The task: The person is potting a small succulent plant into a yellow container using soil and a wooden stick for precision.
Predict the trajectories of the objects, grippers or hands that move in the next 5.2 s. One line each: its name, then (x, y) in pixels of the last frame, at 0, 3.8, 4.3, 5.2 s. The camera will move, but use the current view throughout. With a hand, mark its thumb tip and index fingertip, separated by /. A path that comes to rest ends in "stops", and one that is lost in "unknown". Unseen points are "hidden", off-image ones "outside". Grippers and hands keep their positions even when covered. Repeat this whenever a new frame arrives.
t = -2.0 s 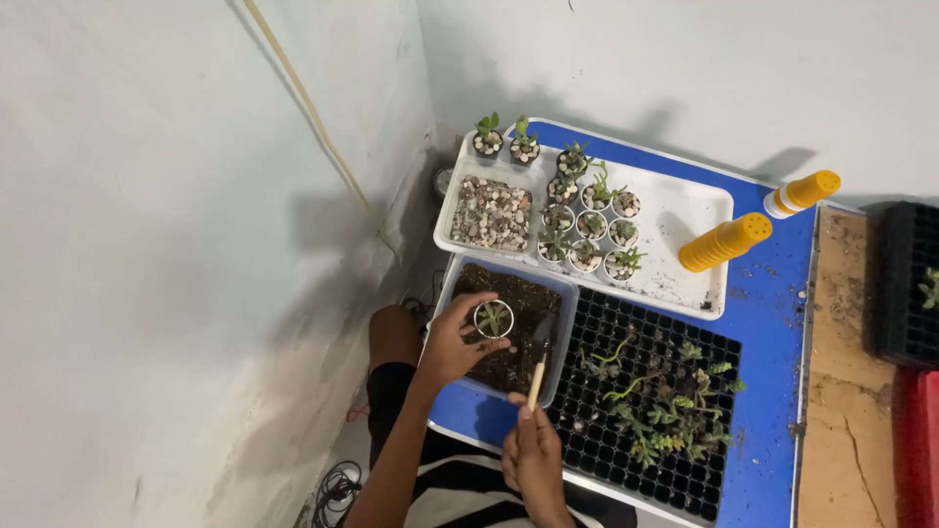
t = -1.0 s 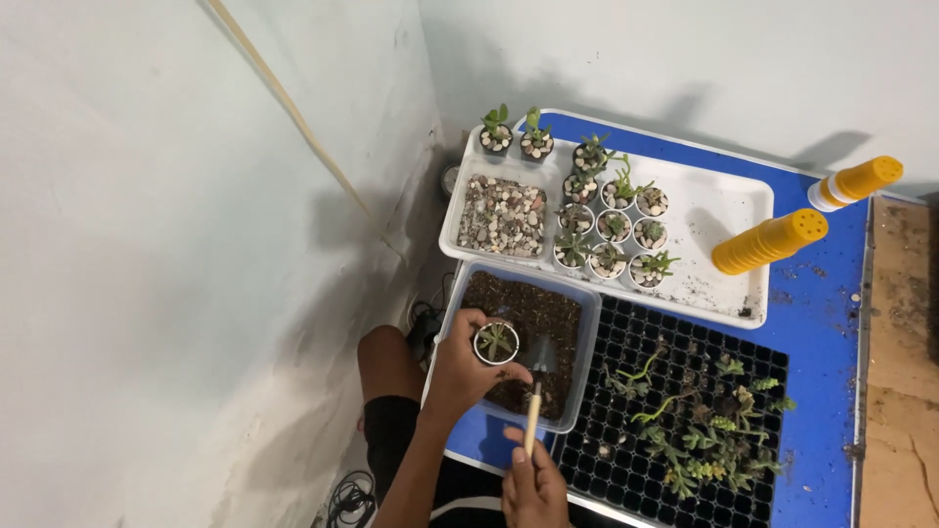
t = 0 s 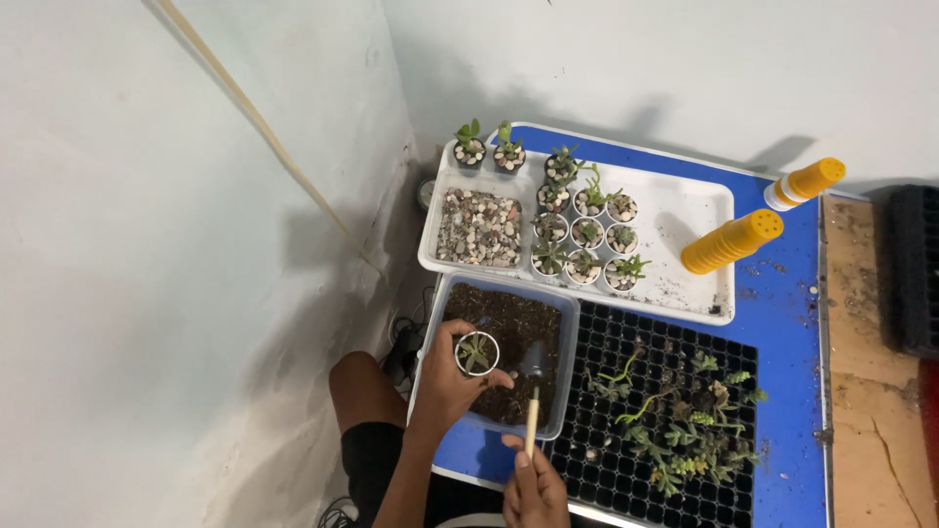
small white pot with succulent: (475, 353) (494, 355) (497, 360) (482, 359)
left hand: (517, 384)/(471, 333) (519, 377)/(503, 328) (522, 387)/(506, 330) (506, 380)/(473, 337)
right hand: (522, 457)/(504, 441) (514, 453)/(499, 447) (524, 462)/(498, 453) (547, 451)/(532, 435)

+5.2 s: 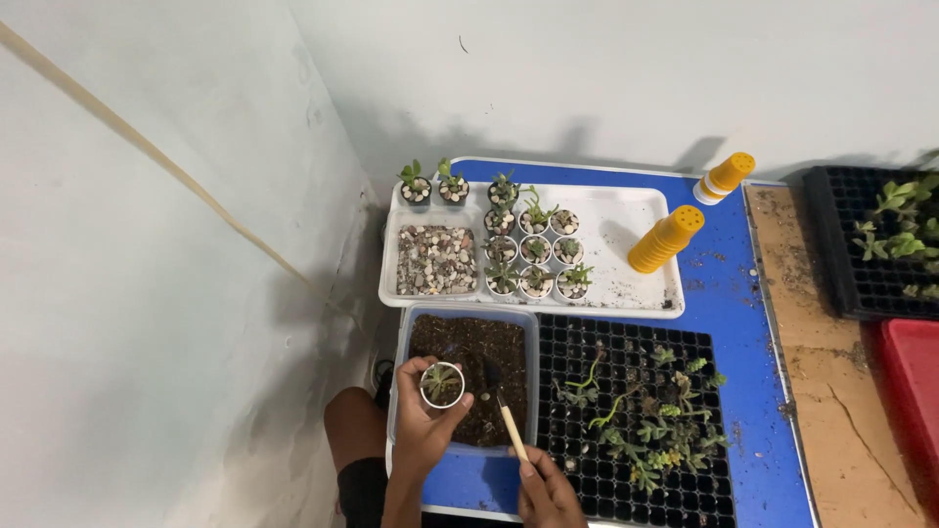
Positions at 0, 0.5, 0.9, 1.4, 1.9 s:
small white pot with succulent: (442, 386) (451, 377) stops
mini trowel with wooden handle: (505, 411) (494, 413) (495, 419) (490, 424) hidden
left hand: (468, 403)/(431, 366) (471, 402)/(446, 356) stops
right hand: (524, 468)/(509, 454) (503, 473)/(488, 470) (510, 475)/(490, 477) (501, 479)/(481, 483) unknown

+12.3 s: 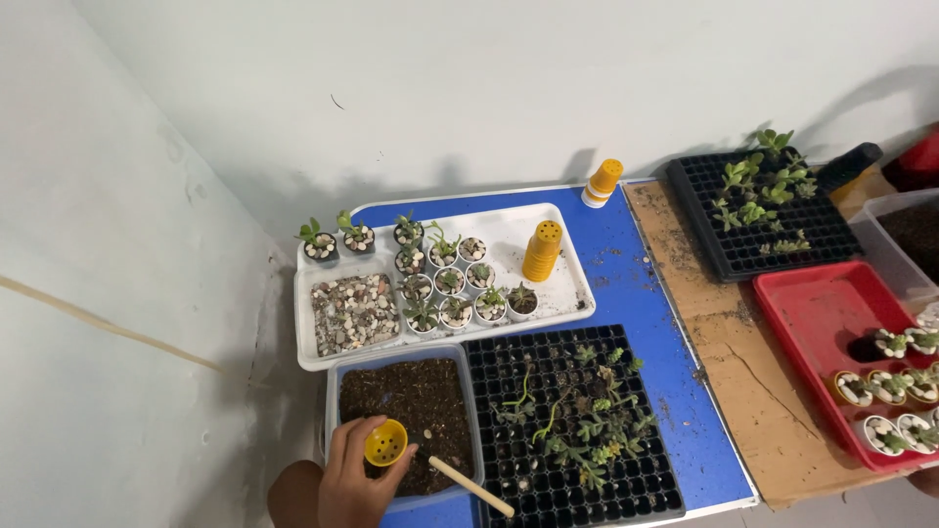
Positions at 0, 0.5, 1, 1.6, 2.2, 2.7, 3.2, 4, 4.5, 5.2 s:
mini trowel with wooden handle: (448, 471) (448, 471) (447, 470) (461, 406) (457, 390) (458, 391) (439, 423) (426, 462) (437, 426) (443, 435)
small yellow pot: (384, 443) (384, 443) (376, 435) (359, 433) (360, 436) (362, 436) (362, 433) (361, 435) (360, 437) (367, 452)
left hand: (409, 454)/(380, 422) (409, 454)/(375, 421) (396, 448)/(347, 417) (384, 445)/(331, 419) (382, 447)/(334, 418) (385, 445)/(337, 417) (387, 445)/(337, 417) (386, 444)/(333, 420) (386, 443)/(332, 418) (395, 450)/(357, 413)

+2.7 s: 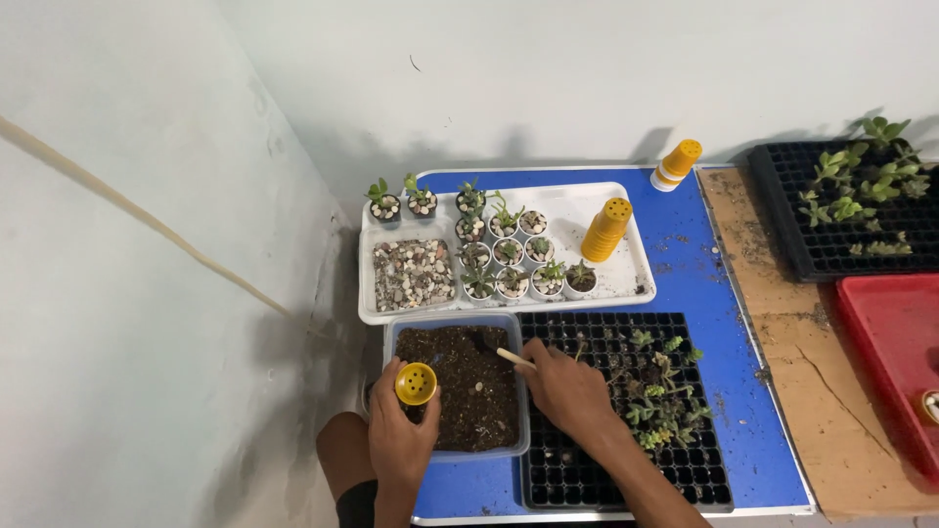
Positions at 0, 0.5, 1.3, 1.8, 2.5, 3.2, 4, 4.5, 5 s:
mini trowel with wooden handle: (508, 355) (486, 383) (472, 416) (487, 384) (491, 393) (511, 369) (463, 434) (523, 387) (505, 378)
small yellow pot: (415, 384) (416, 382) (415, 383) (414, 384) (419, 399) (415, 412) (409, 392) (424, 389) (445, 395)
left hand: (436, 396)/(394, 364) (438, 396)/(395, 363) (437, 395)/(391, 366) (437, 394)/(390, 364) (445, 401)/(412, 362) (435, 399)/(417, 376) (434, 399)/(397, 374) (441, 399)/(414, 366) (466, 415)/(417, 362)
right hand: (523, 367)/(533, 359) (510, 388)/(510, 383) (499, 413)/(501, 412) (505, 395)/(515, 385) (512, 399)/(516, 393) (525, 381)/(525, 366) (478, 442)/(478, 430) (544, 404)/(542, 390) (531, 391)/(525, 380)

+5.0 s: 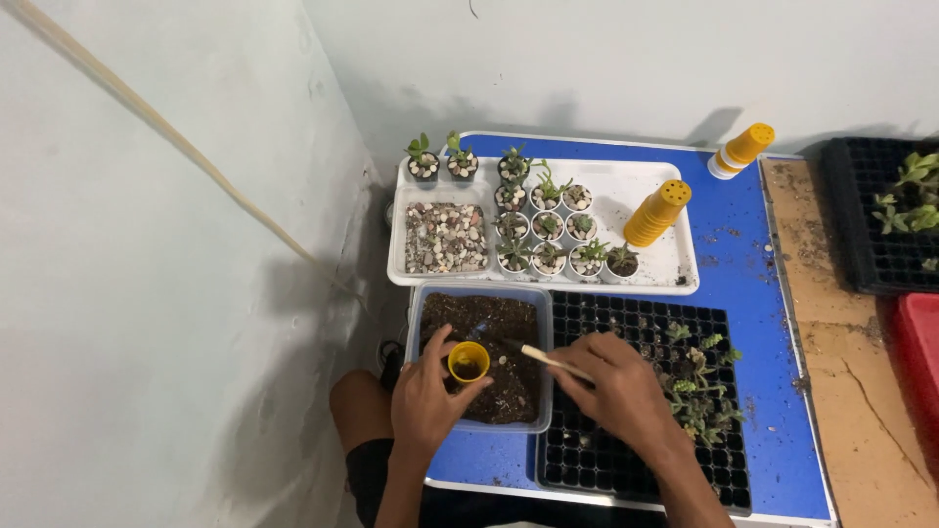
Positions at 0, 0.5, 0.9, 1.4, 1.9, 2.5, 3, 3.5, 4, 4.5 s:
mini trowel with wooden handle: (531, 352) (511, 384) (512, 403) (563, 358) (534, 349) (498, 409) (533, 379) (536, 356) (518, 404) (542, 394)
left hand: (486, 384)/(443, 327) (476, 369)/(460, 362) (473, 365)/(453, 359) (472, 374)/(433, 336) (477, 377)/(445, 344) (476, 368)/(454, 366) (475, 376)/(439, 337) (487, 387)/(448, 338) (480, 377)/(448, 345) (478, 373)/(444, 342)
right hand: (558, 369)/(554, 357) (537, 398)/(526, 385) (536, 413)/(533, 407) (587, 374)/(586, 363) (558, 370)/(554, 352) (524, 418)/(520, 411) (560, 389)/(556, 382) (563, 373)/(561, 357) (544, 409)/(539, 403) (567, 402)/(567, 396)

